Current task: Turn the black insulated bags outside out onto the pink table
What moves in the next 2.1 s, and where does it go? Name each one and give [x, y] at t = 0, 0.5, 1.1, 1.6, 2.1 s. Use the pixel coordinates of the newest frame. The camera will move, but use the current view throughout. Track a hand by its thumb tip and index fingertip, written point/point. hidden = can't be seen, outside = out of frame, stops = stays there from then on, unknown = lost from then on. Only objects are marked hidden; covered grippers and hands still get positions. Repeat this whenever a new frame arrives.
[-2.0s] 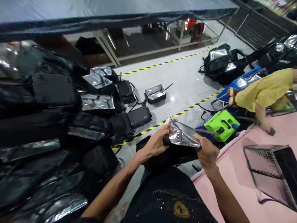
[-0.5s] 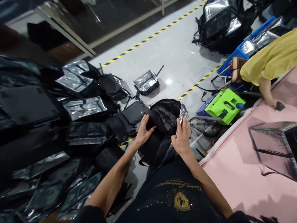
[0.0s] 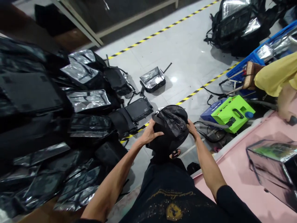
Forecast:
black insulated bag with foil lining: [169, 130] [170, 140] [174, 137] [176, 148] [182, 145]
left hand: [164, 133]/[160, 119] [151, 129]/[156, 130] [173, 145]/[165, 124] [161, 132]/[161, 127] [163, 126]/[162, 134]
right hand: [185, 124]/[182, 119] [190, 128]/[189, 130] [200, 129]/[198, 127] [190, 125]/[189, 128] [197, 142]/[207, 131]

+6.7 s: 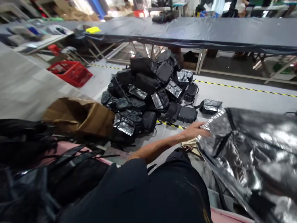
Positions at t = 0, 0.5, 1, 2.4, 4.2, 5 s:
black insulated bag with foil lining: [253, 158] [132, 82] [139, 106] stops
black insulated bag with foil lining: hidden hidden hidden [243, 191] [229, 151] [232, 142]
left hand: [209, 135]/[209, 131] [153, 106]/[153, 105] [204, 142]/[202, 137] [216, 150]/[227, 146] [226, 123]/[223, 123] [246, 138]/[251, 115]

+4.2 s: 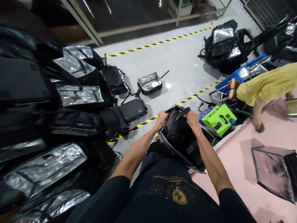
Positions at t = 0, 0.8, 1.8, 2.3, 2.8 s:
black insulated bag with foil lining: [183, 138] [179, 144] [174, 154] [163, 136] [162, 135]
left hand: [168, 113]/[166, 115] [186, 133]/[177, 112] [165, 151]/[170, 138] [157, 127]/[155, 112] [162, 126]/[164, 110]
right hand: [184, 114]/[187, 114] [206, 149]/[210, 137] [195, 142]/[192, 136] [174, 109]/[177, 114] unknown

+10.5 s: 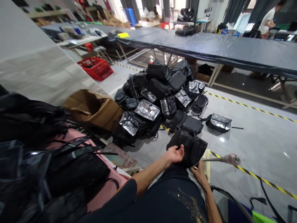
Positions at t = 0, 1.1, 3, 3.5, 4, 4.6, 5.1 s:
black insulated bag with foil lining: [187, 147] [152, 100] hidden [148, 97] stops
black insulated bag with foil lining: hidden hidden hidden hidden outside [233, 185] [239, 179]
left hand: [180, 148]/[182, 145] [145, 94]/[152, 93] unknown
right hand: [190, 166]/[194, 159] [205, 191]/[203, 189] unknown

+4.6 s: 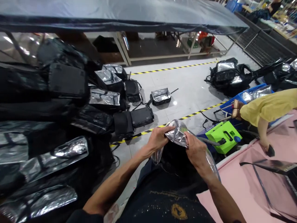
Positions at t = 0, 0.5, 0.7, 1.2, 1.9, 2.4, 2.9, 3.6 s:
black insulated bag with foil lining: [181, 155] [186, 138] [183, 139] [186, 138] [189, 137] [194, 136] [177, 155] [165, 140]
left hand: [166, 136]/[176, 127] [171, 115]/[176, 105] [172, 114]/[172, 106] [174, 116]/[174, 118] [173, 116]/[173, 118] [186, 122]/[181, 106] [162, 142]/[165, 134] [160, 132]/[165, 129]
right hand: [186, 138]/[182, 131] [185, 113]/[183, 116] [183, 113]/[183, 116] [187, 117]/[187, 119] [203, 128]/[210, 120] [213, 147]/[219, 140] [199, 163]/[187, 151] [182, 124]/[185, 123]

